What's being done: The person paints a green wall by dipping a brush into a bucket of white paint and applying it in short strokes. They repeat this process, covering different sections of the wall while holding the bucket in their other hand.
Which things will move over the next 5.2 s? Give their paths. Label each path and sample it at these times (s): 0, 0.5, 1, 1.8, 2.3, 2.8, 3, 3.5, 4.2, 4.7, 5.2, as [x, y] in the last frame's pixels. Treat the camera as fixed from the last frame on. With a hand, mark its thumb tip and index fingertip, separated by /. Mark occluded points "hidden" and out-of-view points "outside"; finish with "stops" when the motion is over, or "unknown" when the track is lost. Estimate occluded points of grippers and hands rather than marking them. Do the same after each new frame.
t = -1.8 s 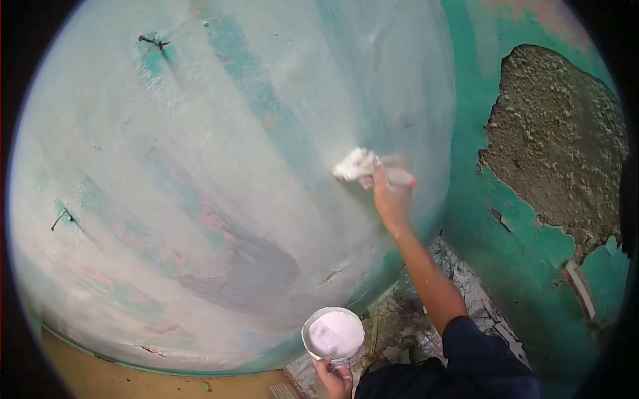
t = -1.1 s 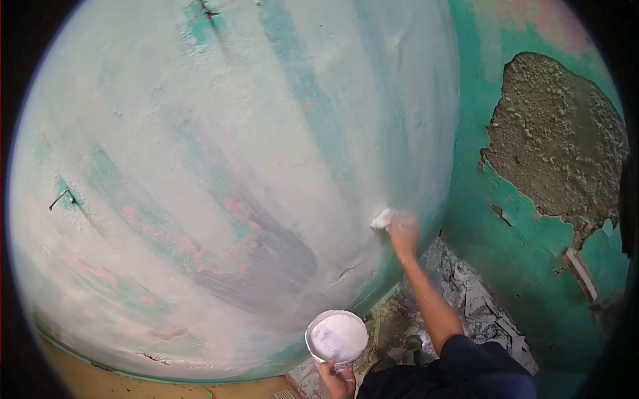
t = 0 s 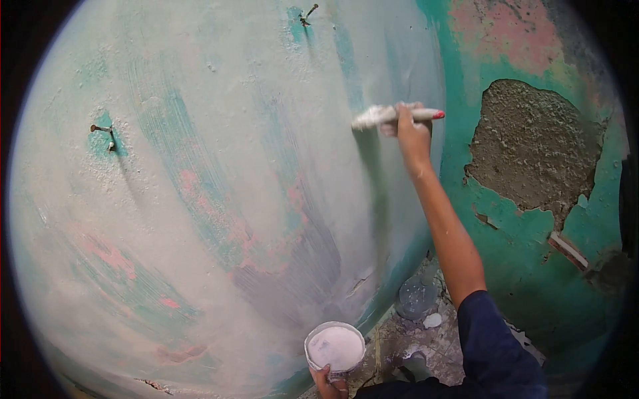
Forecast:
paint brush with red-tipped handle: [393, 116] [396, 220] [389, 74] [437, 225] [450, 216] [460, 199] [460, 196] [454, 91] [437, 91] [435, 86] [425, 34]
small white paint bucket: [334, 349] [342, 348] [347, 347] [389, 280] [429, 236] [438, 221] [439, 221] [431, 233] [430, 240] stops
left hand: [327, 366]/[326, 357] [336, 367]/[330, 356] [338, 361]/[335, 348] [389, 301]/[367, 288] [439, 248]/[409, 247] [449, 232]/[422, 233] [447, 234]/[424, 233] [440, 250]/[429, 252] [433, 253]/[421, 255] stops
right hand: [401, 105]/[397, 110] [403, 216]/[397, 217] [398, 67]/[393, 74] [441, 211]/[440, 214] [446, 207]/[446, 211] [459, 189]/[459, 191] [462, 185]/[459, 191] [452, 92]/[451, 86] [440, 98]/[437, 90] [438, 92]/[435, 86] [429, 38]/[424, 35]

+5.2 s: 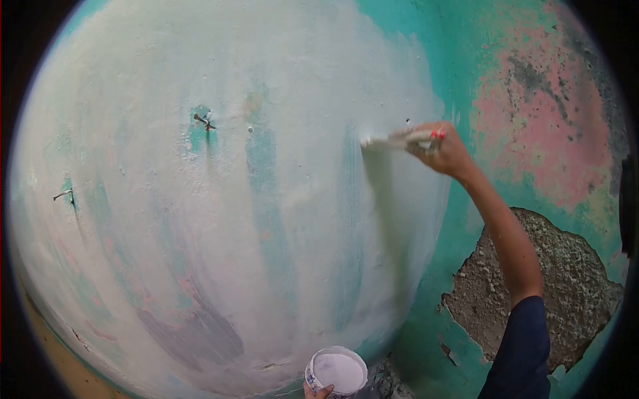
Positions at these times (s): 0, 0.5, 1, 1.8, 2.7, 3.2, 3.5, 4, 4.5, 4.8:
paint brush with red-tipped handle: [399, 141] [379, 252] [375, 172] [363, 247] [371, 291] [362, 315] [358, 276] [349, 316] [346, 325] [344, 288]
small white paint bucket: [336, 373] [337, 375] [333, 378] [323, 386] [311, 391] [285, 383] [278, 383] [262, 384] [269, 387] [268, 388]
left hand: [330, 387]/[321, 379] outside/[329, 390] outside/[325, 392] outside/[305, 388] outside/[292, 390] [271, 392]/[270, 378] [260, 391]/[263, 376] [239, 387]/[249, 375] [244, 387]/[261, 389] [244, 392]/[262, 391]
right hand: [404, 147]/[398, 141] [384, 260]/[375, 251] [383, 183]/[371, 166] [371, 263]/[360, 249] [380, 293]/[381, 288] [366, 312]/[367, 314] [366, 277]/[367, 275] [356, 311]/[354, 314] [354, 327]/[355, 321] [348, 280]/[345, 283]

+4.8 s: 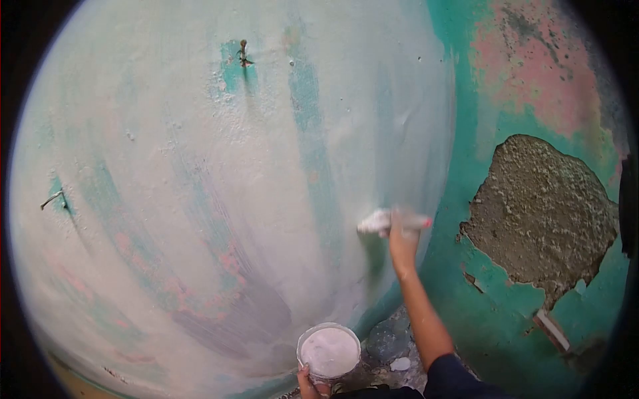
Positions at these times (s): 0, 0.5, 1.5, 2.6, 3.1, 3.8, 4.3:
paint brush with red-tipped handle: [391, 221] [394, 183] [383, 252] [365, 23] [369, 200] [331, 111] hidden
small white paint bucket: [329, 352] [367, 367] [369, 374] [364, 374] [356, 375] [353, 371] hidden
left hand: [306, 364]/[321, 357] [349, 384]/[355, 373] [356, 395]/[358, 388] [354, 395]/[353, 384] [345, 398]/[347, 386] [345, 396]/[346, 386] unknown
right hand: [394, 212]/[390, 216] [400, 181]/[395, 183] [393, 255]/[379, 249] [370, 44]/[356, 35] [377, 201]/[360, 198] [339, 115]/[328, 112] unknown

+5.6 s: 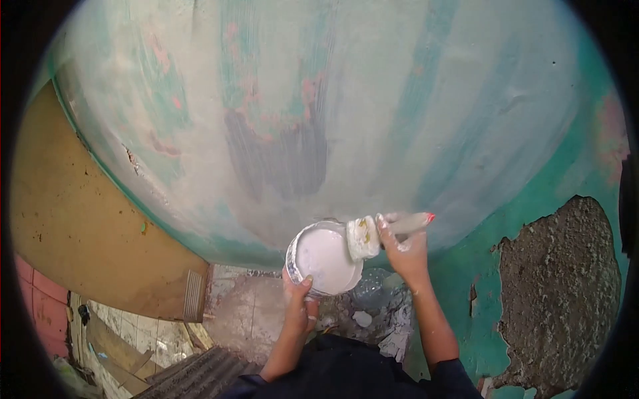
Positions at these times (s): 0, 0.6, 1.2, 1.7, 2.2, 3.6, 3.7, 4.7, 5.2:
paint brush with red-tipped handle: [385, 231] [371, 261] [311, 258] [262, 248] [160, 109] [156, 41] [153, 2] [160, 59] [162, 51]
small white paint bucket: [323, 258] [311, 271] [243, 274] [193, 270] [192, 266] [185, 273] [185, 272] [182, 271] [187, 266]
left hand: [309, 281]/[297, 255] [303, 293]/[287, 267] [238, 293]/[225, 267] [178, 285]/[182, 264] [175, 275]/[186, 262] [169, 281]/[181, 273] stops
right hand: [381, 224]/[382, 223] [377, 255]/[375, 252] [319, 248]/[317, 244] [265, 240]/[267, 238] [160, 116]/[153, 98] [159, 44]/[157, 34] [157, 14]/[150, 6] [172, 59]/[152, 49] [172, 52]/[156, 41]

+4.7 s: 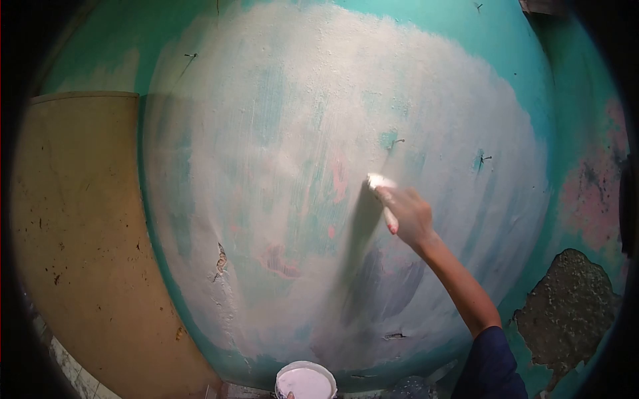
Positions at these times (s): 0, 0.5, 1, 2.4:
paint brush with red-tipped handle: [383, 199] [382, 192] [385, 202] [375, 160]
small white paint bucket: [306, 383] [307, 378] [308, 374] [310, 369]
right hand: [392, 204]/[382, 188] [391, 198]/[383, 182] [394, 206]/[383, 191] [383, 170]/[374, 150]

